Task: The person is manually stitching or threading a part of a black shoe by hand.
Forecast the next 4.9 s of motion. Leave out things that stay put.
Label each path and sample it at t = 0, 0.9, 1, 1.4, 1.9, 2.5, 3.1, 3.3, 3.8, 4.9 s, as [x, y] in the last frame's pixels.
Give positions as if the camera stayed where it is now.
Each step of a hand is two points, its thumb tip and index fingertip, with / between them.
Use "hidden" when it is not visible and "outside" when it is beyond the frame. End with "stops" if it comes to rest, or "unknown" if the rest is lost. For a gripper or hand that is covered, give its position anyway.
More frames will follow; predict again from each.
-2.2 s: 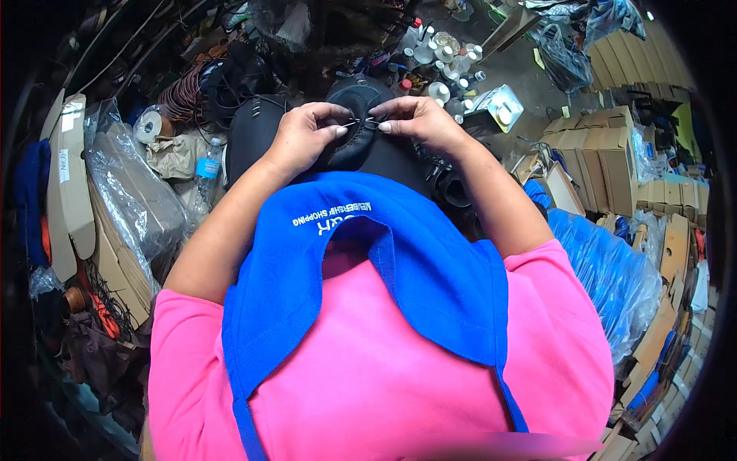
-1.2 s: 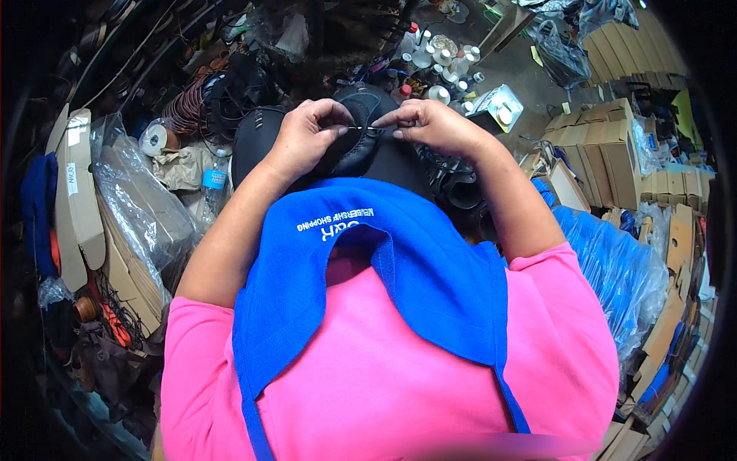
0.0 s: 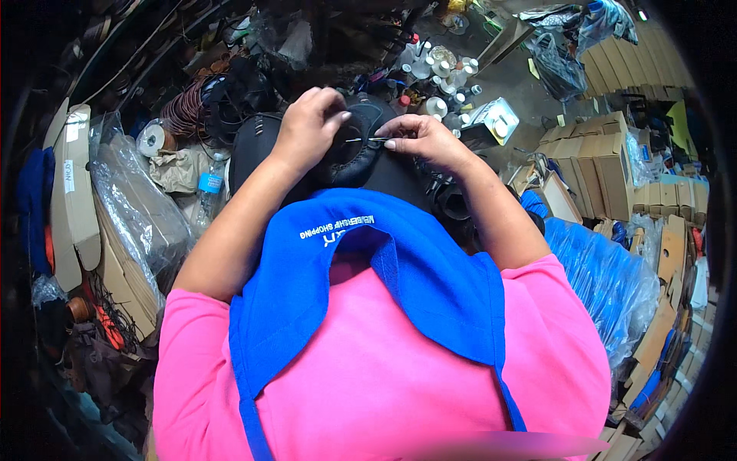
left hand: [348, 119]/[342, 110] [340, 144]/[338, 139] [336, 148]/[334, 143] [346, 141]/[347, 133] [336, 145]/[339, 137] [329, 94]/[346, 118] [52, 203]/[46, 198] [133, 155]/[128, 133] [364, 138]/[360, 129] [358, 136]/[372, 108]
right hand: [386, 147]/[378, 137] [380, 140]/[384, 136] [391, 143]/[393, 138] [419, 133]/[421, 129] [395, 143]/[384, 138] [418, 74]/[401, 94] [546, 185]/[547, 180] [499, 194]/[489, 184] [394, 136]/[387, 128] [389, 139]/[377, 136]

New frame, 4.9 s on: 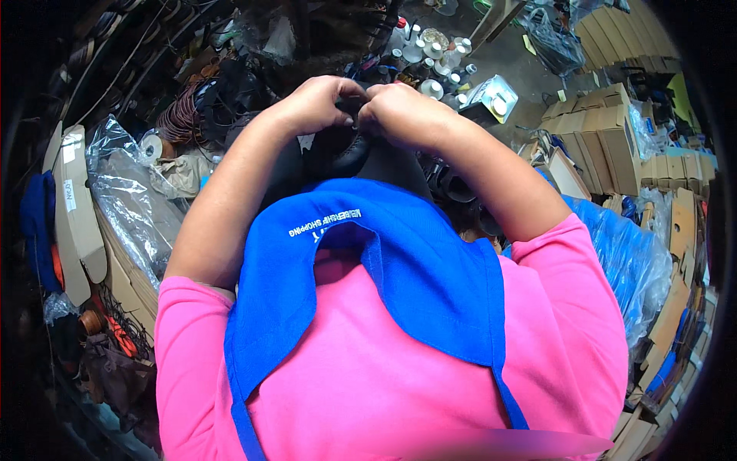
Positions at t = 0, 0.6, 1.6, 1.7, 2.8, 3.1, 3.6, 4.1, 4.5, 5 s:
black stitching thread: hidden [357, 128] [359, 126] [359, 126] [369, 143] [367, 136] [368, 137] hidden hidden hidden
steel sewing needle: hidden hidden hidden hidden hidden [373, 126] [363, 128] [369, 127] [374, 126] [350, 129]
left hand: [348, 124]/[361, 95] [295, 109]/[294, 102] [235, 139]/[229, 108] [249, 140]/[242, 108] [342, 171]/[334, 155] [335, 116]/[338, 101] [342, 125]/[355, 116] [347, 120]/[360, 115] [348, 128]/[364, 117] [312, 131]/[326, 113]
right hand: [380, 124]/[367, 122] [395, 102]/[398, 103] [454, 123]/[450, 99] [447, 115]/[442, 89] [382, 148]/[409, 153] [393, 132]/[388, 125] [385, 131]/[374, 124] [380, 126]/[371, 119] [386, 132]/[373, 126] [389, 146]/[364, 132]

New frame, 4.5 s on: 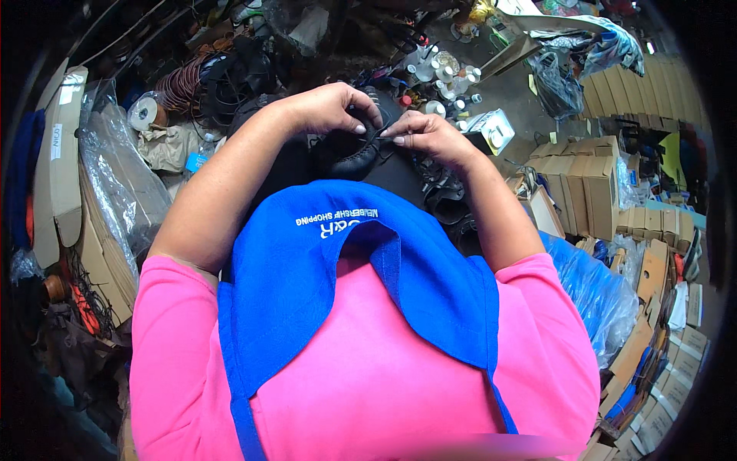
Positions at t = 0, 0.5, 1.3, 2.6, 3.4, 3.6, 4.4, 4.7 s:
steel sewing needle: [385, 137] [362, 136] [373, 138] hidden hidden [376, 138] hidden hidden
left hand: [359, 134]/[377, 126] [324, 129]/[342, 114] [331, 142]/[345, 131] [341, 141]/[358, 135] [345, 153]/[356, 140] [331, 146]/[348, 132] [360, 135]/[358, 137] [348, 140]/[343, 137]

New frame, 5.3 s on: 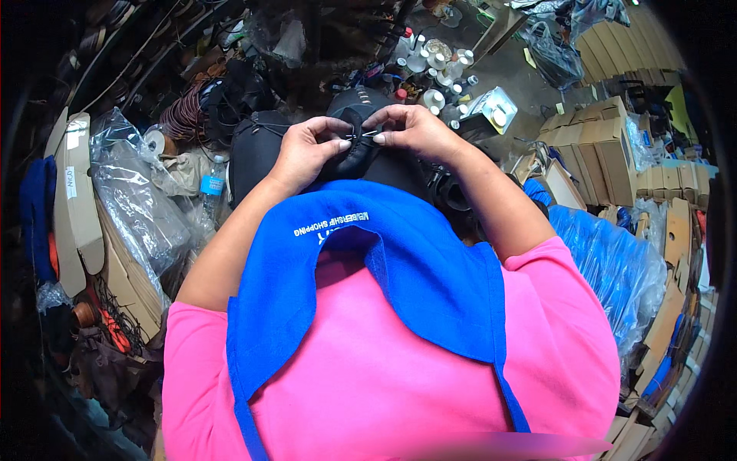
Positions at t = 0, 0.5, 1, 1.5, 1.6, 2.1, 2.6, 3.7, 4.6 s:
black stitching thread: [364, 138] [357, 140] [384, 143] [382, 143] [383, 143] [372, 143] [361, 144] [367, 138] hidden
left hand: [347, 145]/[351, 131] [332, 149]/[328, 146] [345, 143]/[347, 136] [345, 144]/[347, 136] [347, 143]/[348, 134] [343, 142]/[341, 136] [215, 143]/[215, 142] [164, 140]/[163, 109] [359, 139]/[365, 133]
right hand: [375, 141]/[366, 130] [383, 135]/[386, 134] [419, 124]/[418, 128] [415, 141]/[417, 140] [414, 119]/[417, 117] [382, 136]/[379, 133] [469, 100]/[465, 100] [498, 164]/[491, 152] [385, 146]/[379, 138]

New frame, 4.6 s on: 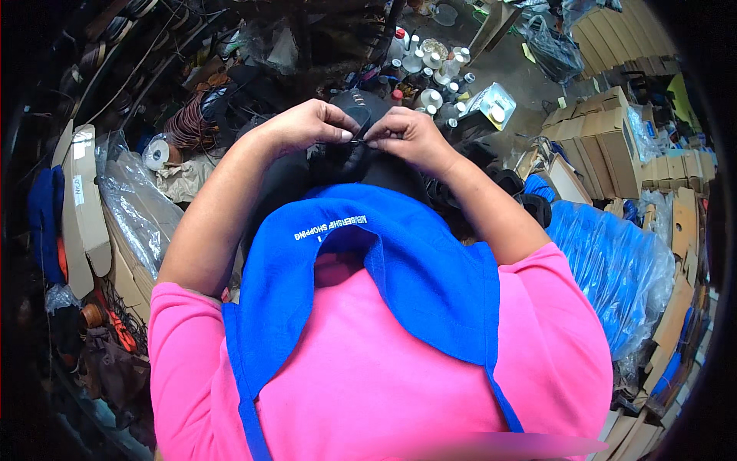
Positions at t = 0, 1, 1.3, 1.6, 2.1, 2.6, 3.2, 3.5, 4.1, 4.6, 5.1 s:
steel sewing needle: [363, 142] hidden hidden hidden hidden hidden hidden [387, 105] [358, 135] stops
left hand: [349, 141]/[356, 135] [335, 142]/[330, 109] [283, 127]/[283, 123] [261, 79]/[285, 91] [262, 79]/[263, 106] [312, 179]/[312, 145] [335, 130]/[333, 114] [351, 128]/[348, 115] [336, 137]/[353, 125] [344, 131]/[357, 123] [345, 138]/[363, 123]
right hand: [375, 146]/[368, 139] [379, 127]/[374, 133] [381, 134]/[389, 124] [432, 85]/[418, 103] [469, 122]/[466, 158] [386, 121]/[381, 95] [352, 132]/[370, 143] [399, 121]/[401, 133] [377, 139]/[368, 133] [373, 135]/[362, 130] [383, 137]/[369, 133]

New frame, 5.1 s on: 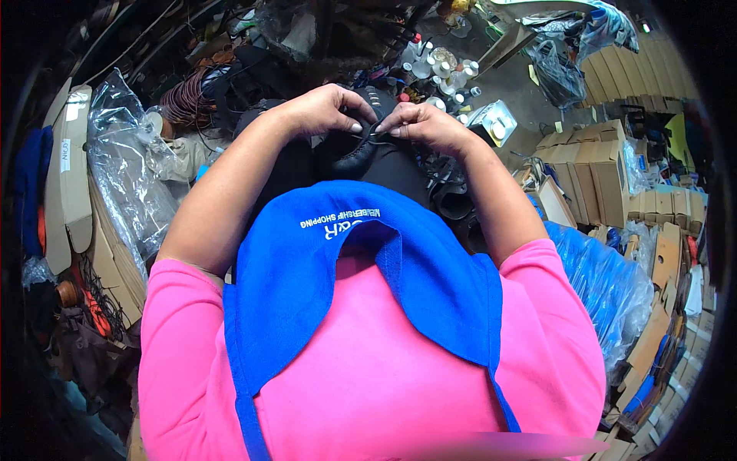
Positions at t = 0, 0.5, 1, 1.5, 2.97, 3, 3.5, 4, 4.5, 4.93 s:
black stitching thread: hidden hidden [351, 134] hidden [363, 138] [364, 137] [366, 138] [368, 138] [364, 137] [386, 141]
steel sewing needle: [373, 133] [360, 135] [353, 129] [366, 135] [371, 135] [371, 135] [373, 135] [351, 136] [345, 135] hidden
steel sewing needle: hidden hidden hidden [353, 134] [353, 136] [354, 135] [356, 136] [373, 132] [376, 131] [388, 130]
left hand: [353, 133]/[373, 121] [309, 124]/[333, 110] [328, 146]/[332, 135] [333, 140]/[342, 130] [328, 146]/[340, 134] [330, 145]/[341, 134] [334, 140]/[345, 130] [345, 142]/[351, 128] [331, 140]/[328, 133] [344, 135]/[347, 127]
right hand: [391, 138]/[378, 132] [391, 157]/[370, 136] [389, 160]/[372, 139] [397, 147]/[376, 135] [384, 142]/[373, 131] [384, 142]/[372, 131] [387, 146]/[374, 131] [380, 146]/[371, 133] [386, 134]/[392, 133] [415, 143]/[416, 146]

